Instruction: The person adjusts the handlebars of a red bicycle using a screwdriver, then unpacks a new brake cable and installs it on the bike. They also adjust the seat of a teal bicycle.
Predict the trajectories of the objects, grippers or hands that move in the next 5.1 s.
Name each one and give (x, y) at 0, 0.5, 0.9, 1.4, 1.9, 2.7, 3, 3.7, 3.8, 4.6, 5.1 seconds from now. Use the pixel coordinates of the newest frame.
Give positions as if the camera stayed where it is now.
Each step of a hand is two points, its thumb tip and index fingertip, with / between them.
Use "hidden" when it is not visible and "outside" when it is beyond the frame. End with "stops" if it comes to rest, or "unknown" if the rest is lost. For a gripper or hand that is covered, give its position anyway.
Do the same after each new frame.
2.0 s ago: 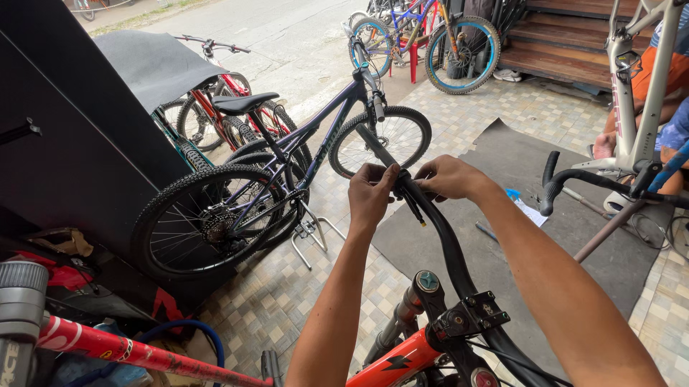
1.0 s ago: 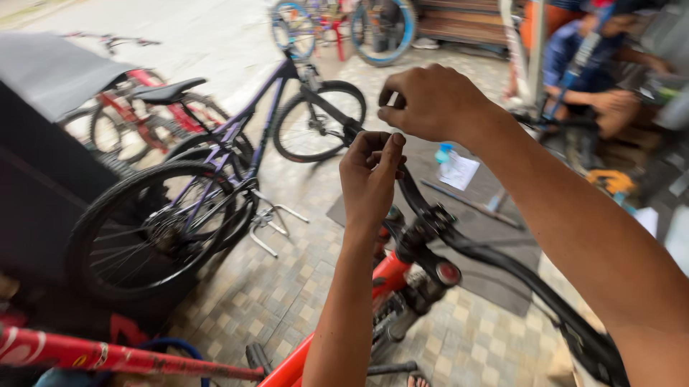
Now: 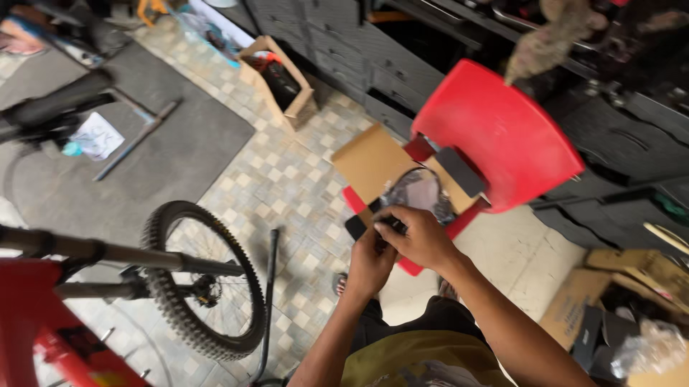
left hand: (394, 240)/(391, 231) (571, 242)/(576, 229) outside outside outside outside outside outside outside (641, 2)/outside outside
right hand: (379, 227)/(378, 218) (576, 225)/(575, 217) outside outside outside outside outside outside outside outside outside

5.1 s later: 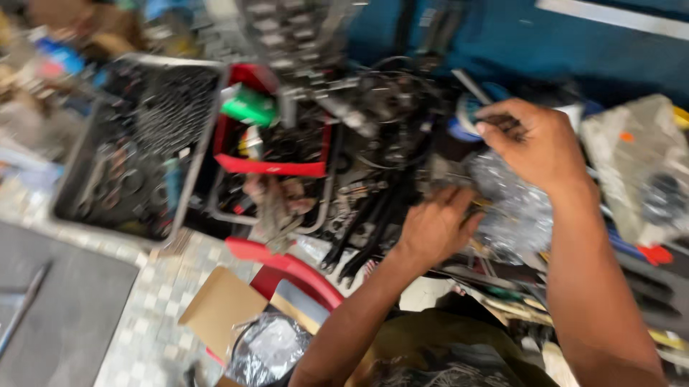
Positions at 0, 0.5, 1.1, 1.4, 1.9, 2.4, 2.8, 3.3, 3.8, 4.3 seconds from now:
blue T-handle hex key: hidden hidden hidden hidden hidden (519, 181) (556, 160) (273, 314) outside outside
crumpled clear plastic bag: (501, 181) (501, 155) (362, 66) (387, 67) (415, 80) (415, 80) (415, 80) (415, 80) hidden hidden
clear bubble wrap bag: (517, 224) (538, 197) (484, 72) (526, 85) (511, 150) (491, 144) (465, 138) (465, 138) hidden hidden
left hand: (480, 218)/(470, 196) (493, 189)/(502, 174) (422, 109)/(424, 66) (482, 136)/(482, 71) (492, 202)/(500, 182) (474, 178)/(478, 160) (484, 182)/(489, 140) (311, 334)/(304, 322) outside outside
right hand: (481, 130)/(483, 114) (566, 133)/(567, 132) (573, 127)/(576, 113) (598, 144)/(602, 127) (482, 213)/(499, 215) (525, 175)/(539, 181) (578, 135)/(543, 133) (328, 334)/(279, 314) outside outside

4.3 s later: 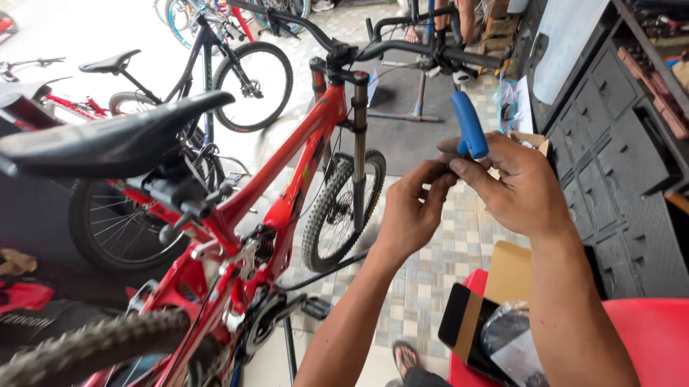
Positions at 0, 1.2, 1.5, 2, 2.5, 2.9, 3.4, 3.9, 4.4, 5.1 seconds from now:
blue T-handle hex key: (468, 126) (428, 11) (424, 14) (430, 26) (423, 40) (435, 27) (437, 30) (448, 12) (424, 20) hidden
black brake lever and shifter clamp: (444, 59) (425, 53) (425, 50) (422, 54) (422, 57) (420, 50) (421, 47) (424, 48) (421, 52) hidden
left hand: (450, 177)/(453, 166) (419, 55)/(432, 57) (420, 52)/(432, 52) (421, 51)/(432, 54) (417, 52)/(435, 57) (418, 49)/(436, 56) (418, 47)/(433, 53) (419, 50)/(438, 54) (435, 58)/(434, 53) (425, 54)/(432, 50)
right hand: (457, 167)/(452, 150) (423, 31)/(421, 28) (421, 31)/(419, 30) (417, 37)/(422, 32) (422, 45)/(427, 38) (427, 41)/(425, 40) (421, 39)/(426, 31) (430, 24)/(427, 19) (417, 33)/(405, 11) (419, 29)/(417, 24)

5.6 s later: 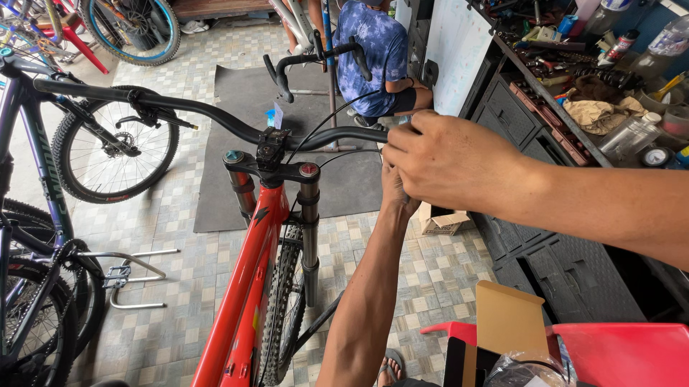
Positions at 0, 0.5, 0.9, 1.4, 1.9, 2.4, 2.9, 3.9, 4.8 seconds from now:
blue T-handle hex key: hidden (395, 133) hidden hidden hidden (397, 125) (396, 152) hidden hidden
black brake lever and shifter clamp: hidden hidden hidden hidden hidden hidden (395, 141) (392, 155) hidden
left hand: (402, 147)/(407, 137) (409, 156)/(395, 141) (406, 152)/(391, 135) (399, 149)/(393, 139) (407, 160)/(391, 142) (404, 152)/(393, 136) (406, 160)/(390, 145) (401, 153)/(388, 142) (395, 155)/(385, 143)
right hand: (428, 167)/(426, 158) (417, 162)/(399, 143) (426, 160)/(425, 148) (417, 175)/(392, 151) (408, 157)/(384, 125) (417, 160)/(425, 149) (419, 173)/(402, 164) (402, 137)/(412, 108) (426, 145)/(432, 139)

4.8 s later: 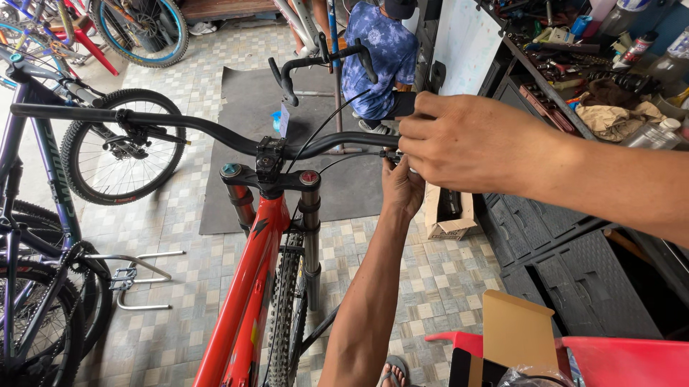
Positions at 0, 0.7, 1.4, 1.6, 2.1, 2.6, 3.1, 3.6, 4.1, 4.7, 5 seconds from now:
blue T-handle hex key: hidden (402, 170) (450, 82) (428, 77) (162, 64) (66, 48) outside outside outside outside (20, 117)
red bicycle with black handlebar: (271, 198) (271, 198) (280, 216) (278, 223) (278, 223) (271, 189) (247, 173) (244, 171) (243, 175) (225, 171) (223, 172)
left hand: (409, 155)/(398, 142) (406, 158)/(397, 146) (399, 160)/(413, 159) (412, 168)/(418, 170) (152, 141)/(163, 142) (157, 116)/(164, 132) (133, 110)/(144, 113) (132, 100)/(144, 106) (138, 99)/(135, 106) (125, 95)/(118, 100) (120, 91)/(121, 98)
right hand: (440, 148)/(446, 142) (424, 152)/(429, 152) (458, 104)/(460, 56) (443, 95)/(432, 50) (182, 84)/(173, 46) (76, 53)/(71, 30) outside outside outside (16, 98)/outside (44, 117)/(32, 111)

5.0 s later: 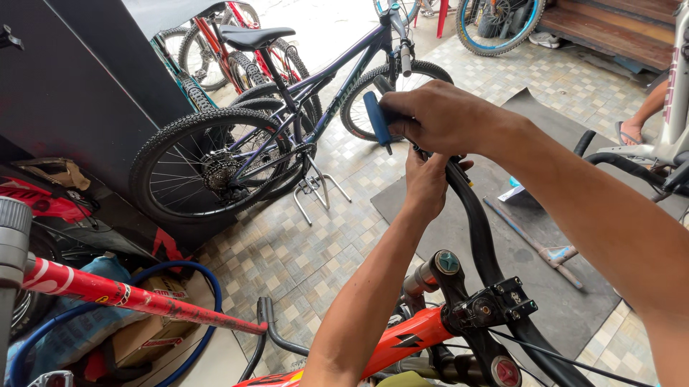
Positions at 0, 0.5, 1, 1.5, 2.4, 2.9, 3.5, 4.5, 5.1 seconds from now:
blue T-handle hex key: (377, 118) (388, 121) (383, 115) (374, 131) (370, 123) (385, 111) (382, 136) (364, 166) hidden
left hand: (450, 137)/(442, 135) (453, 141)/(445, 138) (448, 138)/(444, 135) (449, 139)/(449, 137) (446, 144)/(442, 139) (416, 142)/(411, 135) (413, 150)/(421, 153) (416, 158)/(415, 167) (421, 153)/(430, 151)
right hand: (389, 131)/(387, 119) (405, 137)/(394, 127) (383, 145)/(386, 125) (395, 141)/(392, 137) (386, 144)/(385, 134) (391, 139)/(396, 128) (374, 154)/(355, 115) (379, 144)/(379, 138) (387, 150)/(374, 148)

